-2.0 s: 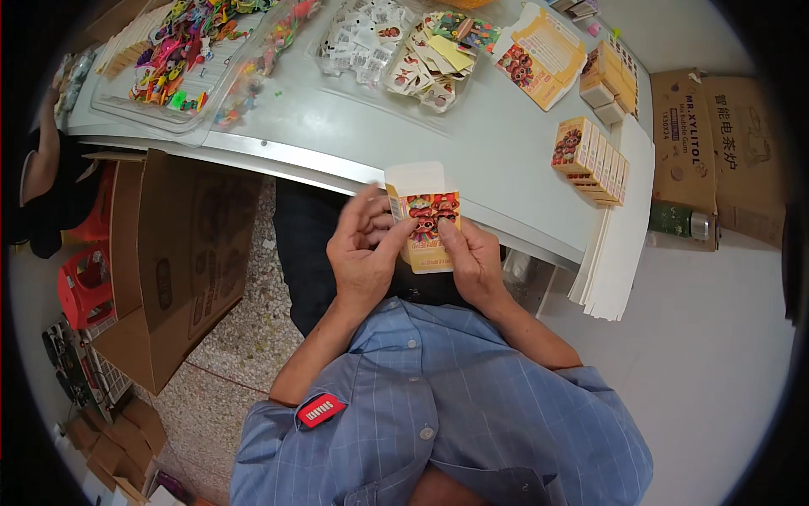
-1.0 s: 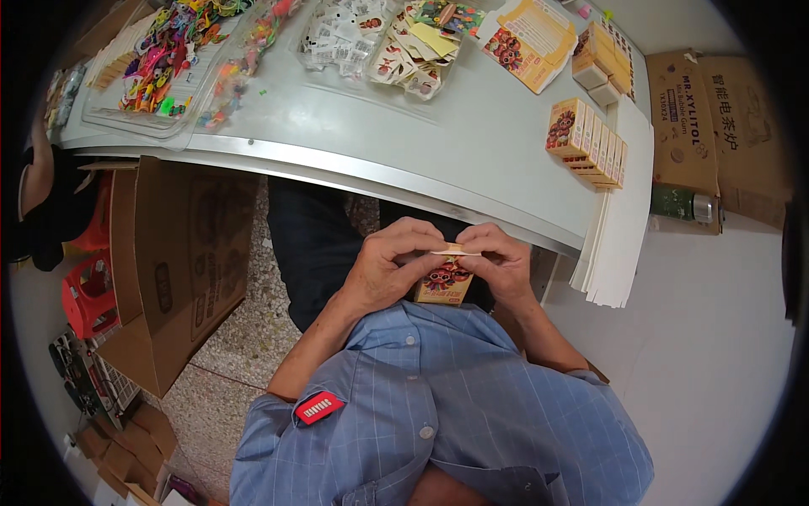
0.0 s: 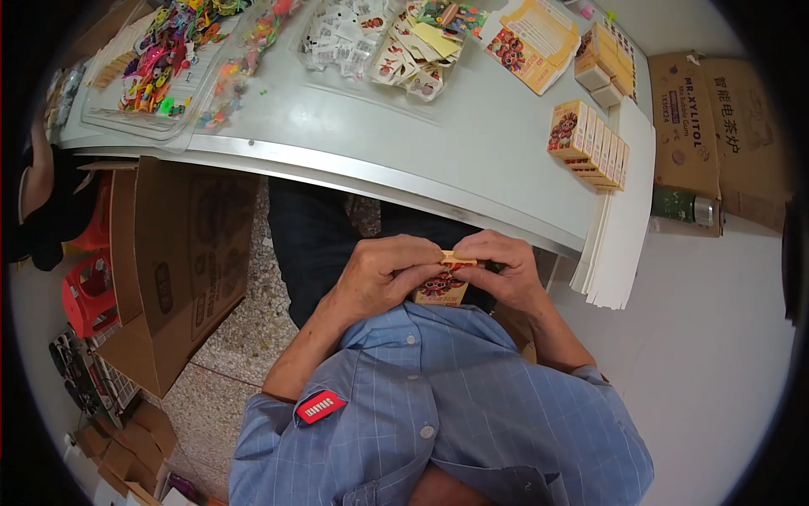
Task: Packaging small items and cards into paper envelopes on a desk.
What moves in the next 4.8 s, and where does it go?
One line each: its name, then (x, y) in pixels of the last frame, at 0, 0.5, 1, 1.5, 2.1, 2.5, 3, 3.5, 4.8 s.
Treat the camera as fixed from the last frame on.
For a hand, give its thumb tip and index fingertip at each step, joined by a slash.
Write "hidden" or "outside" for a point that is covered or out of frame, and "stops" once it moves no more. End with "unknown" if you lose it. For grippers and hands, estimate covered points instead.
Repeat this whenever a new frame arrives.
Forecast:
yellow printed paper box: (442, 278) (362, 196) (357, 168) (358, 165) (379, 203) (387, 203) (371, 219) (369, 216) (397, 150)
green illustrated card packet: hidden hidden outside (475, 15) (410, 160) (395, 184) (370, 194) (368, 189) hidden
small cartoon sticker: hidden hidden hidden hidden hidden hidden hidden (433, 48) (416, 107)
left hand: (435, 274)/(441, 257) (370, 200)/(370, 170) (358, 181)/(355, 158) (359, 172)/(348, 146) (381, 223)/(369, 188) (382, 225)/(369, 193) (367, 233)/(354, 208) (366, 229)/(353, 206) (391, 159)/(384, 136)
right hand: (460, 278)/(457, 251) (422, 221)/(417, 191) outside (495, 22)/(515, 8) (451, 139)/(439, 127) (453, 89)/(446, 56) (439, 56)/(455, 48) (439, 42)/(446, 37) (437, 111)/(437, 105)

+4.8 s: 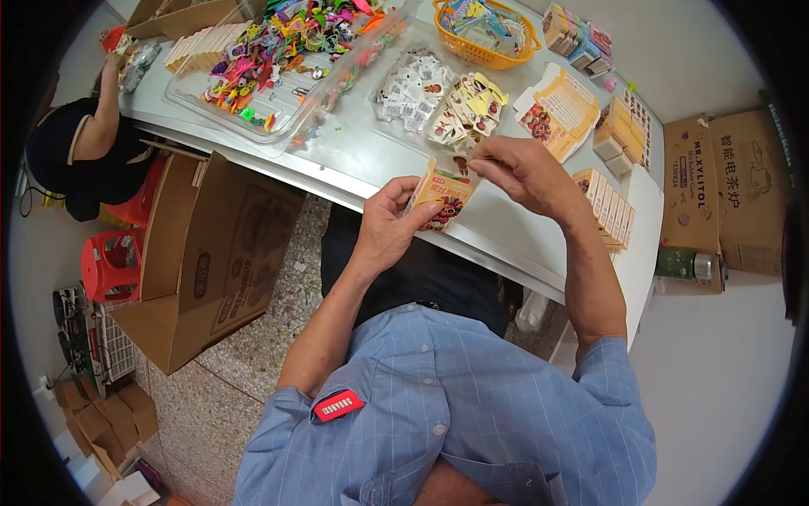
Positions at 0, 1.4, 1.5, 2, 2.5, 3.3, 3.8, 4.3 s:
yellow printed paper box: (441, 197) (442, 191) (439, 189) (417, 165) (399, 149) stops
small plastic trinket: hidden hidden hidden hidden hidden hidden (297, 63) (397, 120)
left hand: (436, 203)/(432, 185) (439, 204)/(430, 187) (435, 202)/(426, 187) (410, 180)/(402, 164) (386, 171)/(385, 145) (388, 170)/(383, 153) (390, 167)/(386, 149) (389, 169)/(391, 145)
right hand: (477, 170)/(477, 164) (485, 205)/(455, 181) (484, 196)/(454, 166) (488, 97)/(486, 93) (378, 36)/(380, 32) (309, 69)/(310, 67) (304, 54)/(301, 51) (413, 121)/(401, 109)

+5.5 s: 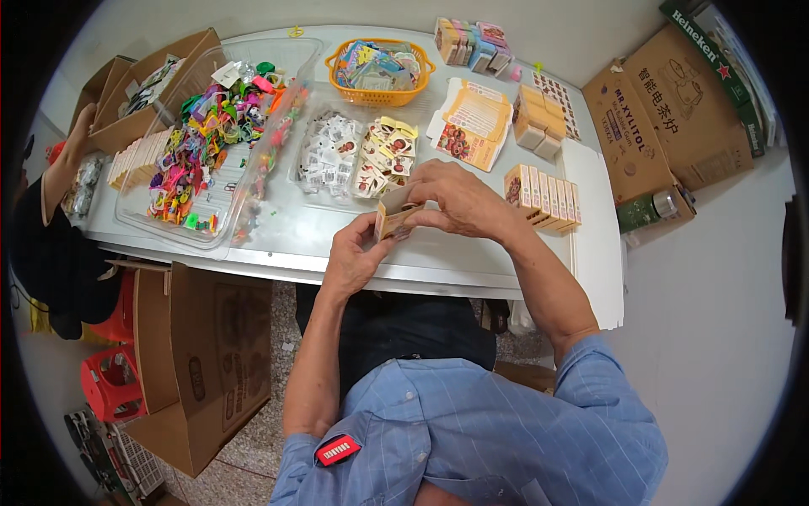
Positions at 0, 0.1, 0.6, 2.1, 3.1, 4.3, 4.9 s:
yellow printed paper box: (397, 218) (397, 215) (392, 219) (438, 297) (416, 318) (431, 324) (425, 329)
left hand: (394, 243)/(393, 218) (394, 243)/(392, 218) (386, 244)/(384, 219) (432, 320)/(411, 268) (400, 335)/(396, 327) (419, 341)/(421, 317) (413, 326)/(413, 317)
right hand: (414, 226)/(415, 210) (412, 222)/(415, 205) (517, 204)/(530, 156) (449, 292)/(455, 265) (439, 327)/(440, 315) (442, 310)/(443, 299) (438, 323)/(434, 316)

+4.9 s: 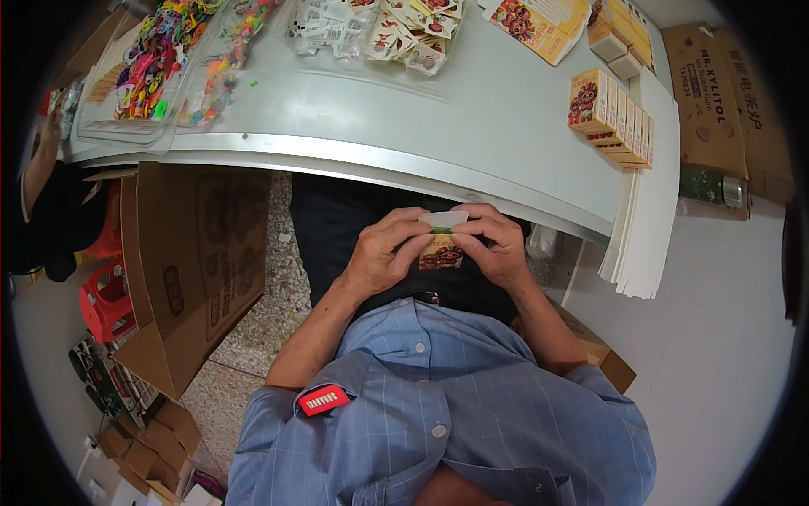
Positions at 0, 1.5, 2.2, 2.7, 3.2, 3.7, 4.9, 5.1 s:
yellow printed paper box: (441, 245) (440, 246) (580, 100) (585, 91) (565, 89) (523, 101) (579, 68) (580, 55)
row of closed yellow boxes: (613, 115) (613, 115) (613, 115) (613, 115) (605, 115) (580, 124) (621, 92) (617, 80)
left hand: (427, 238)/(428, 226) (427, 248)/(433, 234) (456, 193)/(447, 157) (567, 116)/(537, 84) (583, 107)/(562, 99) (524, 145)/(519, 86) (600, 86)/(571, 82) (606, 73)/(577, 73)
right hand: (458, 238)/(455, 229) (453, 246)/(449, 234) (580, 76)/(596, 50) (668, 94)/(682, 103) (620, 130)/(622, 151) (578, 166)/(606, 136) (635, 99)/(637, 103) (626, 86)/(640, 105)

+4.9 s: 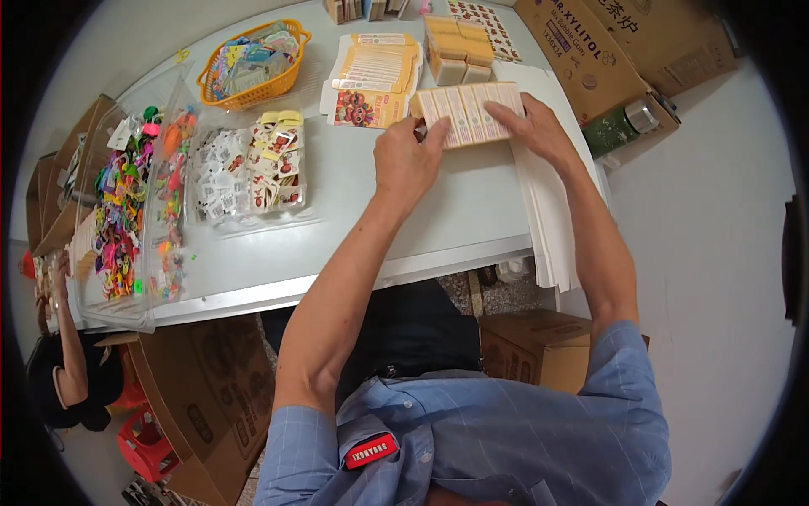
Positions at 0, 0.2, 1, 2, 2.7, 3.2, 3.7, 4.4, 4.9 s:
yellow printed paper box: (426, 118) (428, 100) hidden (428, 105) stops
yellow printed paper box: (367, 105) (367, 105) (368, 130) (362, 156) (345, 301) (313, 309) (347, 299) (398, 341) (398, 348)
left hand: (446, 124)/(426, 135) (450, 105)/(431, 120) (394, 175)/(381, 165) (349, 198)/(315, 184) (370, 313)/(368, 248) (358, 322)/(337, 267) (334, 295)/(295, 276) (382, 330)/(379, 312) (387, 335)/(389, 323)
right hand: (491, 108)/(504, 105) (484, 98)/(515, 101) (407, 128)/(393, 91) (366, 155)/(367, 136) (365, 257)/(345, 275) (356, 296)/(356, 259) (369, 290)/(359, 277) (409, 324)/(411, 317) (408, 329)/(401, 321)

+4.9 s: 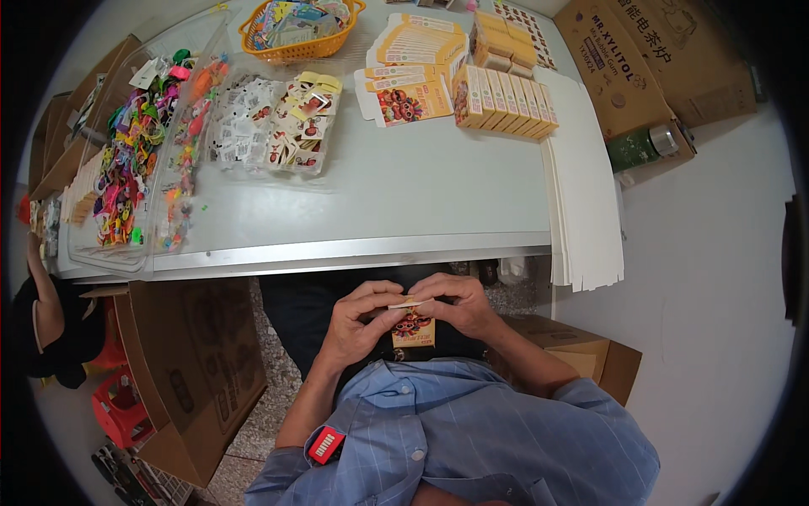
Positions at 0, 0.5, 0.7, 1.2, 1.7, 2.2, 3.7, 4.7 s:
yellow printed paper box: (412, 325) (414, 321) (414, 326) (395, 279) (352, 291) (335, 270) (285, 226) (310, 236)
grey printed card packet: hidden hidden hidden hidden hidden hidden (310, 1) (272, 188)
left hand: (399, 312)/(403, 300) (400, 300)/(405, 293) (402, 311)/(407, 305) (372, 293)/(347, 244) (319, 291)/(357, 233) (342, 284)/(338, 257) (290, 242)/(281, 223) (315, 255)/(299, 225)
right hand: (420, 308)/(414, 299) (424, 296)/(416, 292) (426, 310)/(418, 300) (411, 296)/(401, 253) (378, 293)/(360, 274) (378, 240)/(344, 229) outside (289, 159)/(290, 153)

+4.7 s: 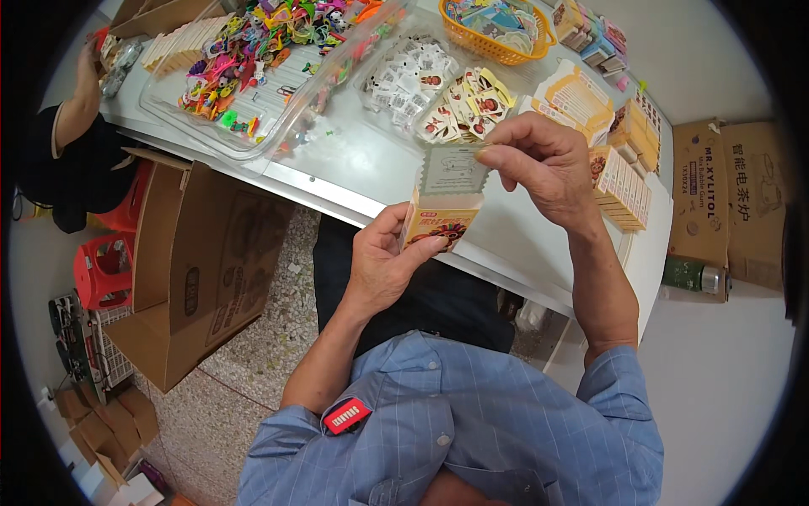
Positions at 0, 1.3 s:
right hand: (486, 158)/(487, 153) (492, 105)/(493, 90)

